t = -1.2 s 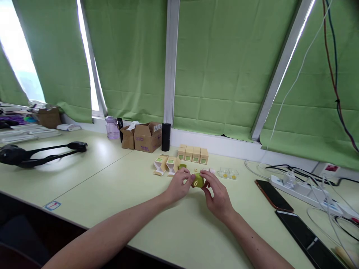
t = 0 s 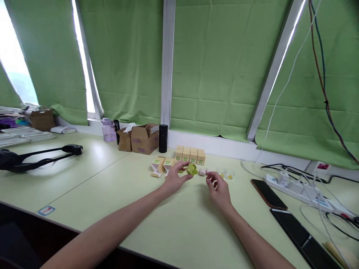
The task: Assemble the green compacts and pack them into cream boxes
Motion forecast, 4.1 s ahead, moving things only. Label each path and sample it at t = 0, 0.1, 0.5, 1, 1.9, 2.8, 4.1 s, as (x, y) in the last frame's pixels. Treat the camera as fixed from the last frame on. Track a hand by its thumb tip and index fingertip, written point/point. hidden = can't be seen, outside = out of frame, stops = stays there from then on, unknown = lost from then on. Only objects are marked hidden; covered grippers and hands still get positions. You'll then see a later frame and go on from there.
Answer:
left hand: (193, 176)/(191, 164) (194, 171)/(191, 160) (189, 173)/(185, 164) (189, 174)/(185, 165) (188, 172)/(186, 164) (190, 170)/(191, 164) (197, 181)/(196, 172)
right hand: (207, 179)/(206, 175) (207, 181)/(205, 177) (208, 182)/(205, 178) (204, 174)/(201, 172) (204, 175)/(204, 171) (200, 177)/(200, 171) (197, 176)/(196, 177)

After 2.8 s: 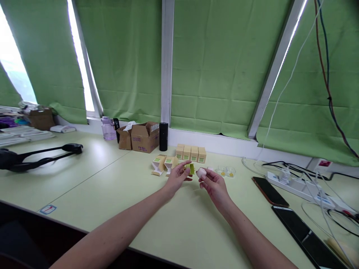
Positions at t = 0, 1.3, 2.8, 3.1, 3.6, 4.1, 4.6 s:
pale pink round insert: (201, 173) (200, 175) (197, 173) (198, 176) (197, 178) (196, 176) (195, 176)
left hand: (191, 168)/(192, 162) (198, 179)/(197, 170) (196, 175)/(196, 167) (198, 176)/(201, 170) (197, 176)/(201, 171) (198, 174)/(199, 169) (197, 174)/(197, 168)
right hand: (201, 175)/(201, 169) (199, 174)/(197, 175) (198, 176)/(200, 173) (199, 181)/(195, 172) stops

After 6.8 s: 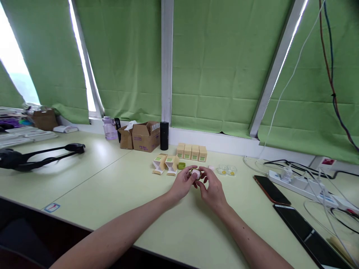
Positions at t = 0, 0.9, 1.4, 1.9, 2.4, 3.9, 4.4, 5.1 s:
green compact lid: hidden (199, 171) (198, 175) (197, 173) (194, 170) (189, 164) (187, 162) (190, 165)
pale pink round insert: (196, 173) (205, 174) (202, 173) (199, 173) (197, 173) (192, 168) (191, 166) (193, 169)
clear compact base with yellow spot: (222, 170) (222, 170) (222, 170) (222, 170) (222, 170) (200, 181) (203, 174) (198, 177)
left hand: (198, 173)/(199, 168) (192, 177)/(199, 166) (196, 180)/(201, 169) (197, 178)/(197, 168) (197, 170)/(196, 172) (189, 164)/(191, 170) (188, 162)/(190, 169) (191, 165)/(193, 170)
right hand: (200, 180)/(199, 169) (205, 171)/(203, 168) (205, 170)/(200, 177) (204, 172)/(202, 181) (209, 170)/(209, 171) (203, 187)/(202, 177) (207, 173)/(202, 167) (200, 180)/(200, 170)

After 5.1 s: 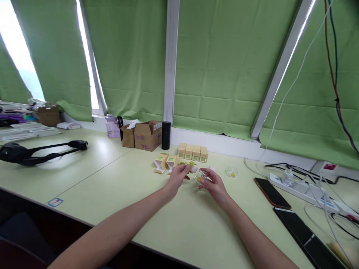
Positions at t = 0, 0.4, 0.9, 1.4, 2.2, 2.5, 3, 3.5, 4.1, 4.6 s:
green compact lid: (191, 165) (193, 167) (194, 170) (196, 171) (197, 172) (197, 172) (199, 172) (205, 169) (200, 171) (200, 170)
pale pink round insert: (194, 169) (195, 171) (197, 173) (198, 174) (199, 175) hidden hidden hidden hidden hidden
left hand: (192, 165)/(194, 170) (194, 167)/(195, 172) (195, 168)/(196, 174) (197, 170)/(196, 176) (198, 171)/(197, 176) (198, 172)/(198, 176) (197, 171)/(197, 169) (198, 174)/(196, 169) (201, 180)/(198, 166) (200, 178)/(198, 167)
right hand: (201, 180)/(200, 170) (201, 179)/(201, 172) (202, 178)/(201, 173) (202, 178)/(201, 173) (202, 178)/(201, 173) (202, 179)/(201, 173) (204, 176)/(202, 172) (209, 174)/(208, 170) (204, 176)/(205, 169) (201, 175)/(203, 167)

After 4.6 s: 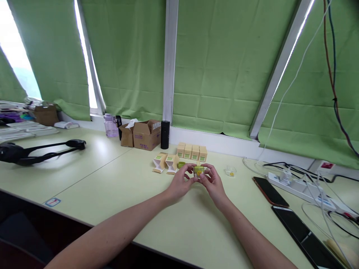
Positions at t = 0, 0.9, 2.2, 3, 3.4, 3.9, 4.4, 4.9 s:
green compact lid: (199, 170) (203, 168) (195, 173) (194, 181) stops
clear compact base with yellow spot: (199, 174) (204, 171) (199, 176) (193, 187) stops
open cream box with green label: (172, 162) (172, 162) (172, 162) (172, 162) (172, 159) (173, 160) (171, 159) (183, 152)
left hand: (199, 177)/(197, 167) (196, 173)/(195, 166) (198, 180)/(196, 167) (195, 190)/(198, 176) (179, 169)/(180, 166) (178, 169)/(176, 170) (176, 167)/(177, 168) (187, 169)/(191, 159)
right hand: (200, 175)/(202, 166) (209, 171)/(206, 167) (206, 173)/(208, 165) stops

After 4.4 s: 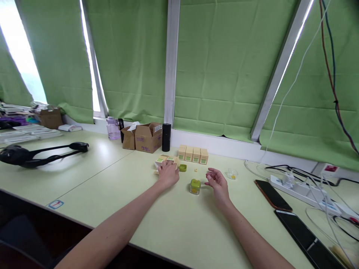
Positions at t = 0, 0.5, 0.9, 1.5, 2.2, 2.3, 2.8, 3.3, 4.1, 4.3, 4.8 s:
open cream box with green label: (173, 161) (184, 155) (206, 160) (212, 164) (199, 176) (198, 177) (194, 172) (194, 164) (198, 168) (200, 167) (198, 170)
left hand: (177, 169)/(178, 171) (188, 171)/(193, 162) (198, 186)/(208, 176) (196, 183)/(201, 178) (194, 178)/(194, 167) (194, 178)/(194, 167) (195, 177)/(191, 164) (191, 168)/(194, 163) (192, 168)/(191, 161) (193, 173)/(191, 161) (197, 177)/(196, 165)
right hand: (208, 175)/(209, 170) (207, 173)/(208, 170) (208, 169)/(207, 169) (210, 172)/(211, 166) (207, 183)/(205, 168) (208, 181)/(210, 165) (209, 178)/(210, 166) (208, 179)/(207, 166) (208, 177)/(202, 168) (209, 176)/(204, 166) (205, 176)/(203, 167)

